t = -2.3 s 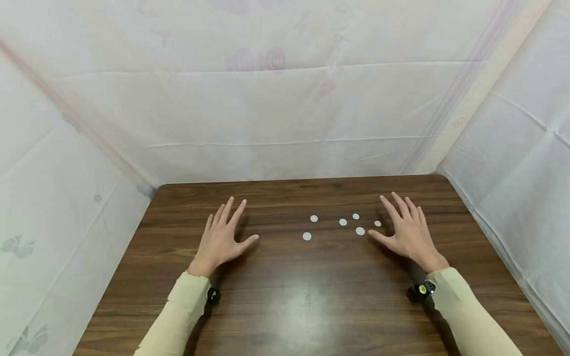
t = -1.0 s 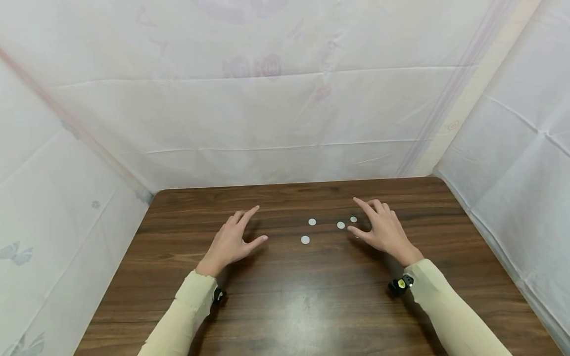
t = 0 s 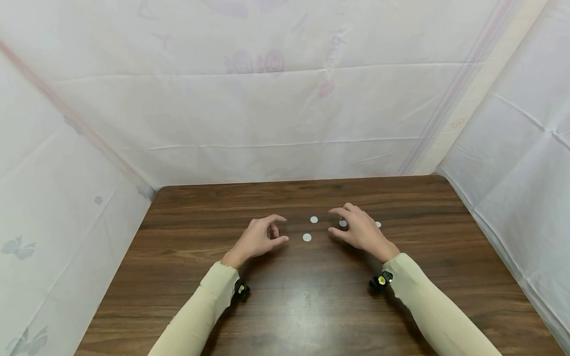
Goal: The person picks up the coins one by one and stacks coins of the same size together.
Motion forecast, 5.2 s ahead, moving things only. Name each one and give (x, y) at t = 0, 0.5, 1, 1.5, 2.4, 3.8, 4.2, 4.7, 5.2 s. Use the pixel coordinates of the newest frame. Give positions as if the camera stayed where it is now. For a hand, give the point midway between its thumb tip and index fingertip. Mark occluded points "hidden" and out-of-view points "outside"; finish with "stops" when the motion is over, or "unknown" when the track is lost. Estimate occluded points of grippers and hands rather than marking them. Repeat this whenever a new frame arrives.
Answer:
left hand: (279, 230) (287, 232) (292, 234) (296, 235) (298, 238) (298, 238) (297, 239) (296, 241) (294, 245)
right hand: (323, 222) (312, 227) (304, 234) (302, 237) (301, 238) (301, 238) (301, 238) (299, 241) (298, 245)

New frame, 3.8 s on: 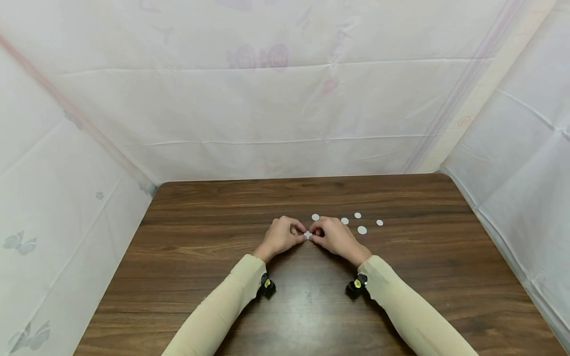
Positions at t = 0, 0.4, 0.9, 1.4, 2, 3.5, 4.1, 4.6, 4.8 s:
large silver coin: (308, 235) (307, 236) (305, 238) (304, 243) (303, 245) stops
left hand: (299, 236) (299, 237) (297, 239) (295, 243) (294, 246) stops
right hand: (302, 237) (302, 237) (301, 239) (299, 243) (298, 247) (297, 248) (301, 245) (319, 236) (328, 232)

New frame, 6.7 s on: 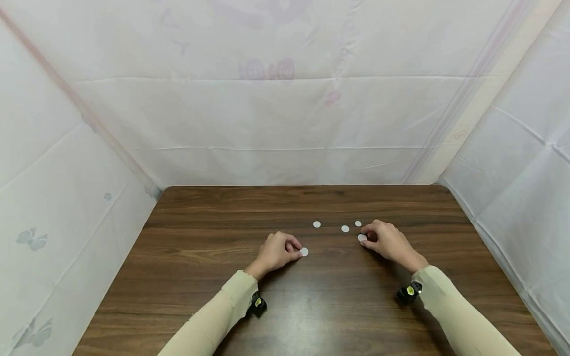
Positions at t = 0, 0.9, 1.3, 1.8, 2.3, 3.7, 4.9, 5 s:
large silver coin: (362, 238) (362, 238) (363, 239) (362, 239) (363, 238) (361, 236) (349, 234) (348, 233)
right hand: (355, 239) (356, 240) (356, 240) (356, 241) (357, 241) (354, 236) (343, 236) (341, 235)

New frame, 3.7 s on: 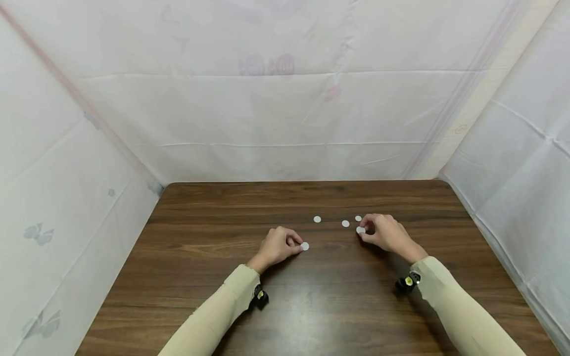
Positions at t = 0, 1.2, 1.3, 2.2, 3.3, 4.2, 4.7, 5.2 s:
large silver coin: (361, 230) (349, 228) (348, 228) (335, 230) (316, 237) (308, 243) stops
right hand: (354, 231) (343, 231) (342, 230) (329, 232) (309, 240) (301, 245) stops

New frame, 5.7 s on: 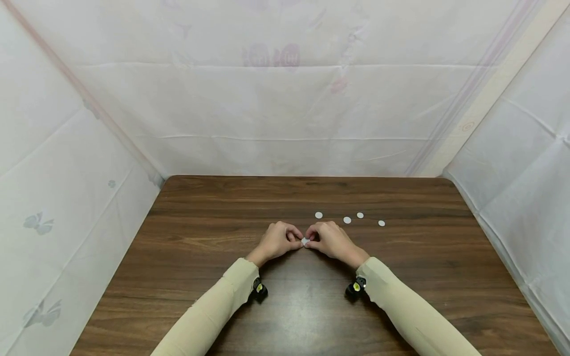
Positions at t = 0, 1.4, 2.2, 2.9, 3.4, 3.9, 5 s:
right hand: (298, 243) (298, 243) (298, 243) (298, 244) (302, 238) (310, 223) (311, 215)

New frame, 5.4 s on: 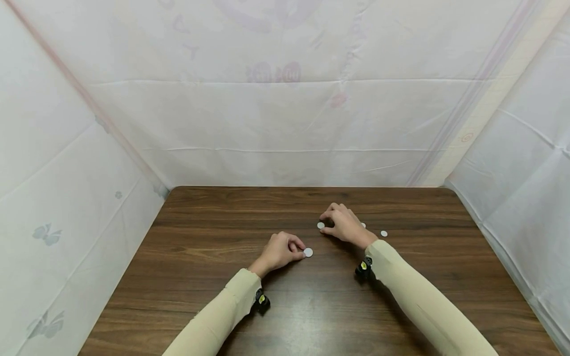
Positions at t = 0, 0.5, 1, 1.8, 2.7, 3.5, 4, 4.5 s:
medium silver coin: (321, 225) (321, 225) (321, 226) (321, 226) (325, 228) (335, 236) (338, 244) (340, 253)
right hand: (313, 225) (313, 226) (313, 227) (314, 227) (318, 228) (330, 238) (333, 246) (334, 255)

